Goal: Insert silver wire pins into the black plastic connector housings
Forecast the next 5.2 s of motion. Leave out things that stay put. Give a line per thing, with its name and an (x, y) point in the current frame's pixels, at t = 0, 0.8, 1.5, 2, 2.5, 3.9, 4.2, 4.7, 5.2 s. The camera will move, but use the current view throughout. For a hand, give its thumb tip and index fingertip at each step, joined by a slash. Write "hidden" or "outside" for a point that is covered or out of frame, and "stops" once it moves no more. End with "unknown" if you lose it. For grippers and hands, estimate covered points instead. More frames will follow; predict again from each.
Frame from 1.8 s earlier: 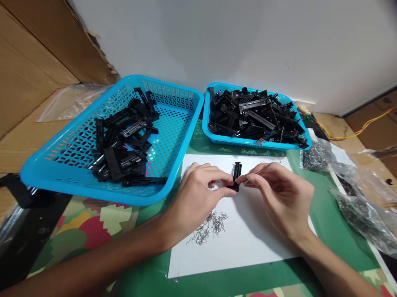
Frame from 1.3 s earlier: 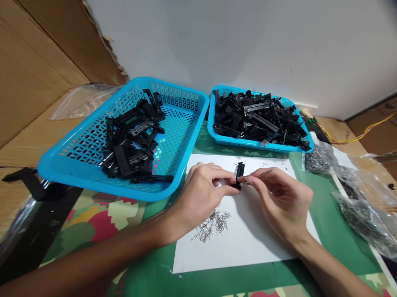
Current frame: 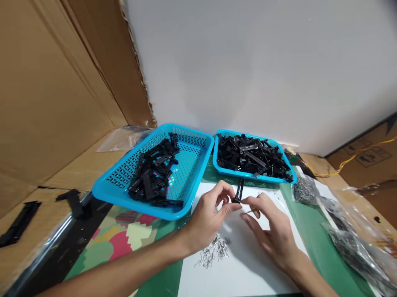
black plastic connector housing: (239, 193) (265, 188) (231, 252) (221, 266) (222, 257) (289, 174) hidden hidden hidden
black plastic connector housing: hidden hidden hidden hidden hidden (173, 152) (175, 143) (186, 142) (207, 150)
left hand: (241, 201)/(234, 200) (249, 190)/(256, 195) (208, 167)/(219, 171) (209, 169)/(220, 173) (207, 169)/(217, 174) (180, 153)/(172, 159) (191, 145)/(183, 149) (202, 145)/(189, 149) (223, 155)/(216, 139)
right hand: (249, 212)/(244, 208) (272, 200)/(268, 203) (249, 287)/(232, 280) outside/(228, 295) (239, 294)/(226, 287) (293, 169)/(289, 172) (288, 152)/(283, 155) (272, 147)/(268, 148) (277, 171)/(274, 168)

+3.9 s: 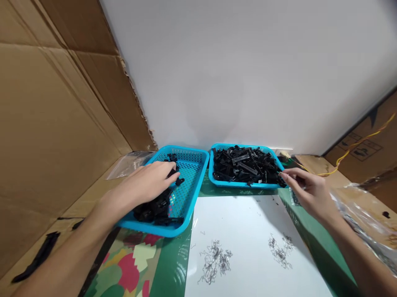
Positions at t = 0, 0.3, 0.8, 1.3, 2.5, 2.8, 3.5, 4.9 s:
black plastic connector housing: (173, 172) (173, 165) (182, 163) (197, 169) (245, 208) (242, 210) (241, 214) (243, 217)
thin metal pick tool: hidden hidden hidden hidden hidden hidden (262, 203) (259, 212)
left hand: (179, 172)/(172, 178) (187, 164)/(180, 169) (195, 164)/(185, 168) (211, 172)/(205, 157) (241, 208)/(237, 225) (237, 208)/(232, 224) (236, 211)/(229, 225) (240, 216)/(233, 228)
right hand: (283, 174)/(281, 177) (277, 159)/(275, 161) (261, 155)/(259, 156) (262, 180)/(258, 177) (267, 207)/(268, 210) (270, 214)/(273, 218) (261, 207)/(262, 213) (256, 215)/(254, 219)

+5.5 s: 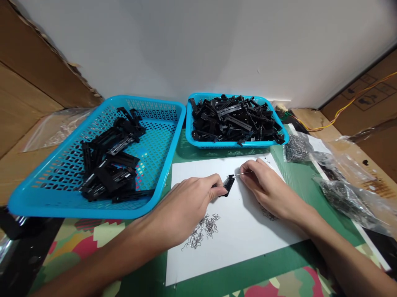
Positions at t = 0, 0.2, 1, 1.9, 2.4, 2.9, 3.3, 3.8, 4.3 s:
thin metal pick tool: (241, 174) (241, 174) (240, 175) (238, 177) (238, 180) (237, 185) (239, 177) (241, 172) (237, 175)
left hand: (224, 188)/(213, 200) (224, 188)/(213, 200) (223, 192)/(214, 203) (225, 193)/(214, 206) (225, 192)/(215, 204) (225, 191)/(214, 205) (223, 190)/(212, 205) (223, 196)/(211, 207) (223, 195)/(212, 207)
right hand: (244, 174)/(244, 179) (244, 176)/(242, 179) (239, 177)/(238, 182) (238, 178)/(237, 181) (239, 179)/(237, 181) (240, 181)/(241, 185) (241, 177)/(234, 180) (243, 163)/(244, 172) (236, 167)/(243, 174)

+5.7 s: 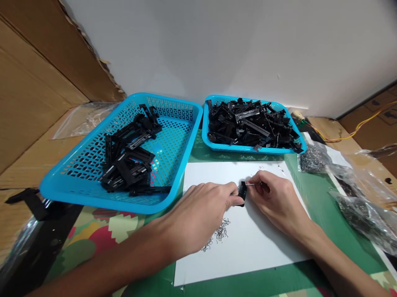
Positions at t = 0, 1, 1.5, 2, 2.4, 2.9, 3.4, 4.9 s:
black plastic connector housing: (242, 193) (242, 193) (242, 193) (242, 193) (242, 191) (243, 185) (233, 168) (249, 188)
thin metal pick tool: (251, 184) (255, 178) (251, 181) (250, 182) (251, 181) (267, 186) hidden hidden
left hand: (236, 197)/(225, 208) (238, 199)/(226, 210) (237, 200)/(227, 209) (235, 198)/(225, 210) (238, 194)/(227, 207) (248, 179)/(237, 200) (242, 182)/(241, 156) (257, 188)/(251, 199)
right hand: (251, 185)/(250, 189) (260, 170)/(262, 175) (252, 172)/(258, 180) (251, 174)/(256, 181) (254, 171)/(257, 179) (260, 178)/(253, 177) (284, 150)/(275, 147) (281, 197)/(281, 200)

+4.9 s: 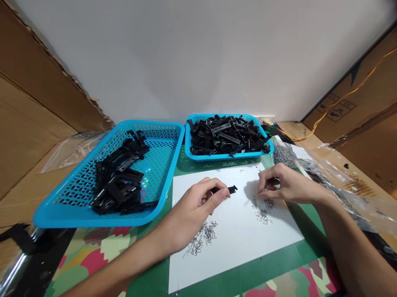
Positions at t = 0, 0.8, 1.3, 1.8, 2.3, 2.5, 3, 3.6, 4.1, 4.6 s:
black plastic connector housing: (226, 191) (231, 192) (220, 192) (227, 191) (218, 192) (217, 190) (211, 188) (212, 187) (221, 194) (227, 201)
thin metal pick tool: hidden (261, 207) (251, 203) (249, 206) (249, 203) (247, 205) (238, 208) (246, 199) (246, 185) (243, 187)
silver wire pin: (258, 195) (236, 199) (229, 193) (230, 203) (231, 199) (227, 199) (221, 197) (223, 191) hidden hidden
left hand: (231, 189)/(230, 200) (234, 194)/(235, 205) (232, 192)/(231, 203) (236, 196)/(233, 201) (231, 195)/(228, 200) (220, 193)/(224, 201) (221, 186)/(221, 196) (223, 186)/(222, 196) (228, 197)/(229, 190) (230, 210)/(232, 204)
right hand: (260, 195)/(261, 198) (243, 201)/(242, 211) (235, 195)/(230, 196) (237, 204)/(225, 207) (231, 197)/(235, 202) (228, 195)/(234, 203) (222, 201)/(219, 201) (225, 194)/(223, 199) (237, 188)/(241, 193) (238, 193)/(241, 197)

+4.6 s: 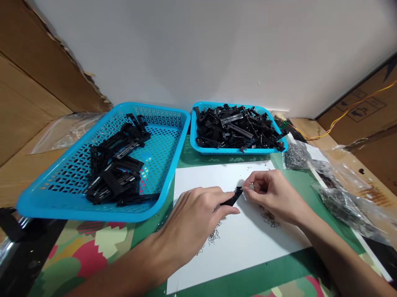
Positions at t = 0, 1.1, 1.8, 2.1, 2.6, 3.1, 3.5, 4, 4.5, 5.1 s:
black plastic connector housing: (233, 199) (234, 198) (234, 197) (234, 198) (235, 196) (211, 174) (210, 171) (217, 171) (235, 189) (232, 180)
thin metal pick tool: (251, 185) (248, 189) (247, 181) (245, 186) (245, 188) (225, 218) (223, 225) (245, 225) (261, 216) (265, 206)
silver wire pin: hidden hidden hidden hidden hidden hidden (217, 222) (228, 207) (238, 197) (236, 191)
left hand: (236, 209)/(238, 203) (233, 211)/(237, 210) (233, 211)/(238, 209) (230, 211)/(237, 211) (230, 206)/(237, 206) (224, 175)/(226, 169) (222, 173)/(224, 170) (225, 178)/(227, 180) (242, 192)/(237, 206) (240, 189)/(234, 199)
right hand: (244, 191)/(247, 196) (246, 192)/(245, 197) (249, 174)/(251, 179) (245, 178)/(248, 185) (243, 180)/(246, 188) (228, 217)/(223, 224) (229, 221)/(221, 229) (235, 208)/(232, 214) (244, 200)/(236, 200) (238, 194)/(236, 197)

